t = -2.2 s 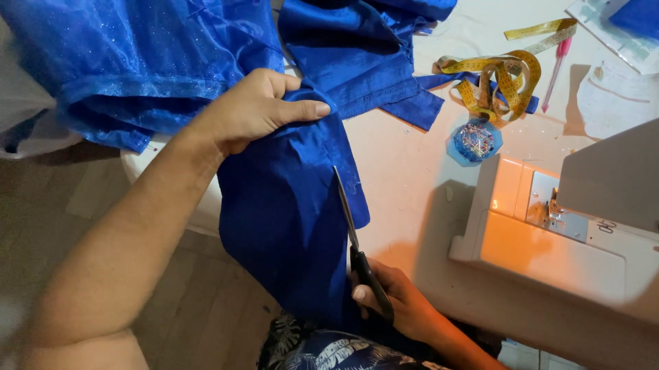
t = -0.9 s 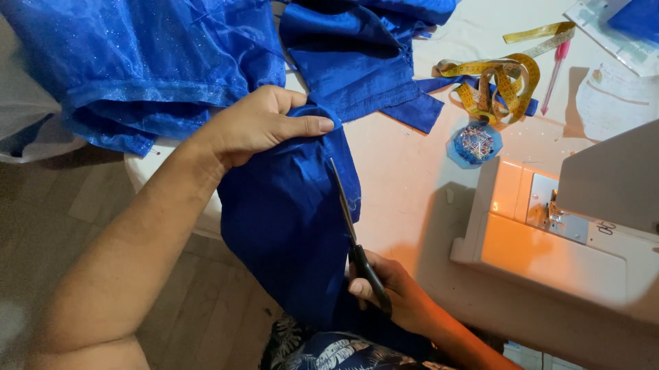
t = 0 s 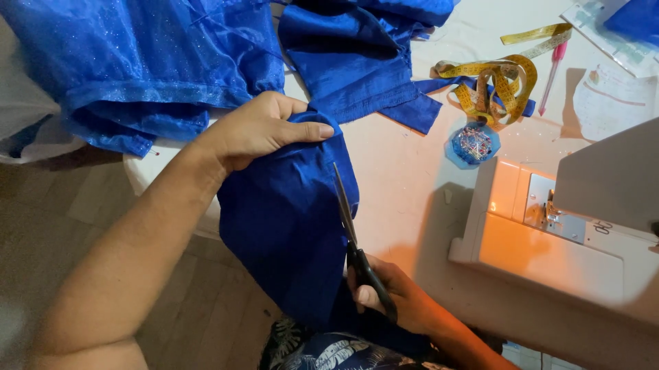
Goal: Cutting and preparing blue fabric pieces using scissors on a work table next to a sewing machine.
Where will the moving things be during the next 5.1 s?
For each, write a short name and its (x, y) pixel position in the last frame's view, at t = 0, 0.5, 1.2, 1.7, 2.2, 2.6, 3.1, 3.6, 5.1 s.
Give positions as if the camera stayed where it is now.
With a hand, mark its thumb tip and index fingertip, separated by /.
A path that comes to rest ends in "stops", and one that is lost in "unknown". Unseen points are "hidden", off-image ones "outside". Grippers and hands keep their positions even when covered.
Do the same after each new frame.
black-handled scissors: (354, 251) (354, 243) (371, 263) (385, 188) (379, 161) stops
blue satin fabric piece: (285, 224) (285, 226) (274, 220) (280, 227) (303, 243) (306, 252) (305, 254) (302, 255) (304, 262)
left hand: (333, 133)/(328, 140) (336, 135)/(310, 144) (312, 138)/(315, 135) (333, 154)/(322, 148) (354, 203)/(347, 193) (364, 199)/(348, 198) (361, 208)/(347, 203) (357, 203)/(344, 201) (366, 225)/(347, 217)
right hand: (356, 292)/(352, 290) (350, 282)/(349, 280) (370, 306)/(382, 301) (382, 212)/(395, 185) (369, 181)/(363, 187) (367, 181)/(362, 185) (367, 181)/(361, 186) (368, 183)/(362, 189) (366, 189)/(362, 198)

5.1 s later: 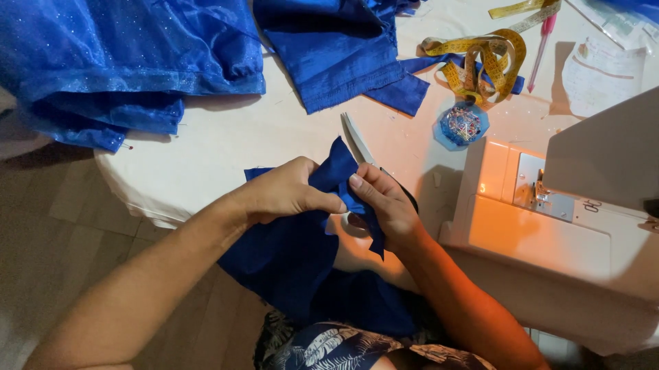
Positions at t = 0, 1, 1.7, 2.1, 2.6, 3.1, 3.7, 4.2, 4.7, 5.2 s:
blue satin fabric piece: (290, 255) (289, 262) (286, 257) (289, 246) (305, 258) (304, 252) (302, 252) (304, 245) (304, 249) (306, 254)
left hand: (353, 213)/(334, 206) (356, 244)/(344, 232) (362, 213)/(344, 205) (351, 187)/(335, 192) (345, 197)/(330, 206) (330, 188)/(317, 206) (334, 185)/(329, 190) (318, 166)/(317, 169) (324, 170)/(322, 169) (323, 168)/(320, 167)
right hand: (352, 176)/(348, 185) (345, 173)/(338, 172) (353, 219)/(352, 217) (374, 209)/(360, 216) (365, 227)/(356, 237) (364, 236)/(354, 242) (364, 239)/(354, 244) (363, 241)/(355, 248) (356, 242)/(344, 243) (361, 251)/(347, 252)

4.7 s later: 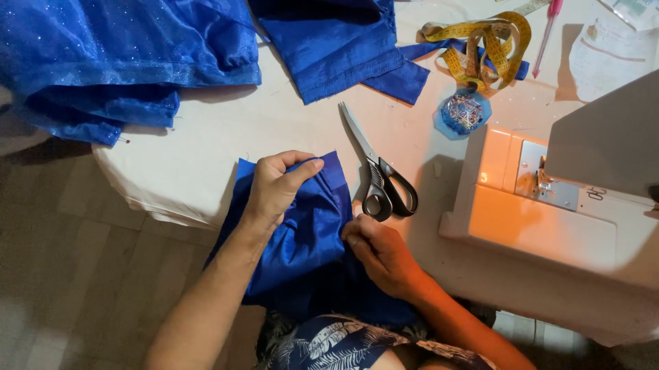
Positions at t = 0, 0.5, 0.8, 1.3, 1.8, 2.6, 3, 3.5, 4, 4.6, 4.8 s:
black-handled scissors: (376, 165) (376, 165) (376, 165) (376, 165) (376, 165) (377, 175) (374, 204) (483, 320) (427, 281) (416, 274) (416, 274)
blue satin fabric piece: (302, 242) (303, 246) (305, 246) (302, 246) (306, 244) (281, 250) (282, 242) (365, 247) (352, 252) (347, 254) (347, 254)
left hand: (321, 162)/(319, 160) (320, 160)/(317, 158) (321, 161)/(320, 161) (336, 168)/(311, 187) (333, 163)/(326, 175) (307, 193)/(299, 191) (300, 189)/(288, 195) (397, 206)/(396, 202) (383, 217)/(366, 203) (376, 218)/(367, 200) (377, 217)/(368, 200)
right hand: (353, 234)/(342, 235) (358, 243)/(344, 244) (361, 250)/(353, 258) (344, 254)/(338, 260) (376, 288)/(369, 295) (388, 218)/(388, 201) (382, 247)/(394, 233) outside/(461, 340) (430, 332)/(421, 316) (431, 320)/(411, 312) (429, 320)/(417, 314)

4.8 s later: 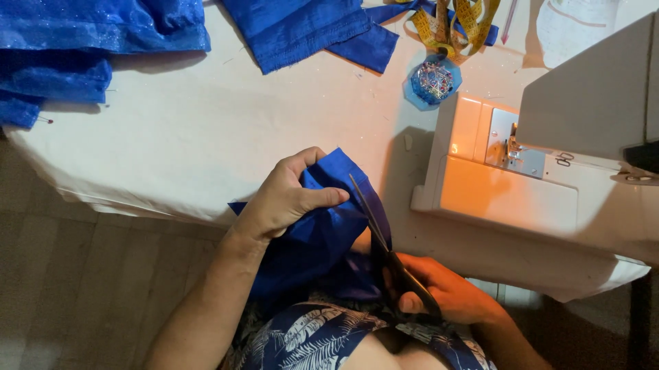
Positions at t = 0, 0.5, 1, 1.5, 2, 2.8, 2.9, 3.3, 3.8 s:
black-handled scissors: (389, 254) (389, 254) (389, 255) (390, 256) (391, 255) (383, 238) (383, 238) (387, 240) (384, 230)
left hand: (347, 196)/(337, 177) (346, 196)/(337, 177) (346, 197)/(337, 177) (345, 197)/(337, 177) (337, 180)/(332, 170) (341, 172)/(343, 170) stops
right hand: (404, 298)/(392, 291) (403, 297)/(397, 292) (402, 296)/(400, 292) (396, 295)/(407, 291) (394, 293)/(402, 293) (388, 282)/(399, 280) (388, 282)/(399, 281) (389, 282)/(408, 281) (390, 273)/(394, 270)

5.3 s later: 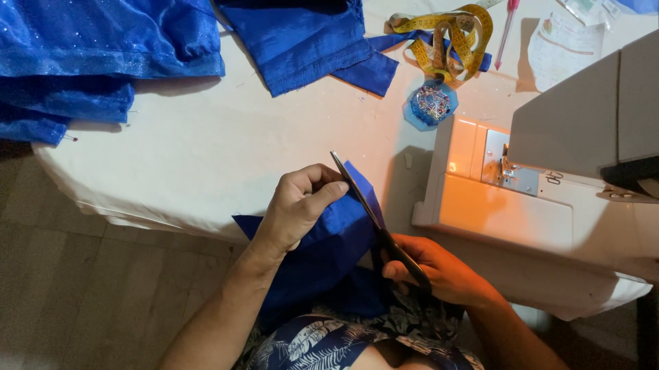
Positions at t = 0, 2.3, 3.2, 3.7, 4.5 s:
black-handled scissors: (382, 231) (284, 142) (275, 139) (257, 101) (229, 144)
blue satin fabric piece: (325, 245) (269, 246) (263, 232) stops
left hand: (345, 184)/(348, 185) (294, 160)/(287, 164) (99, 5)/(103, 7) (92, 167)/(63, 147) (152, 147)/(161, 154)

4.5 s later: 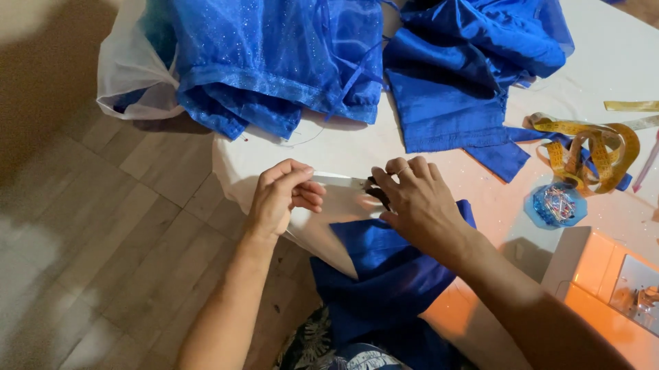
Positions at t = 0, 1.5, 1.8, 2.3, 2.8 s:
black-handled scissors: (369, 186) (386, 176) (385, 176) (426, 180) (447, 179)
left hand: (311, 169)/(312, 176) (321, 142)/(328, 144) (321, 144)/(328, 146) (182, 219)/(165, 224) (173, 184)/(172, 179)
right hand: (387, 216)/(374, 174) (380, 209)/(384, 185) (383, 210)/(384, 185) (435, 215)/(437, 178) (478, 193)/(466, 174)

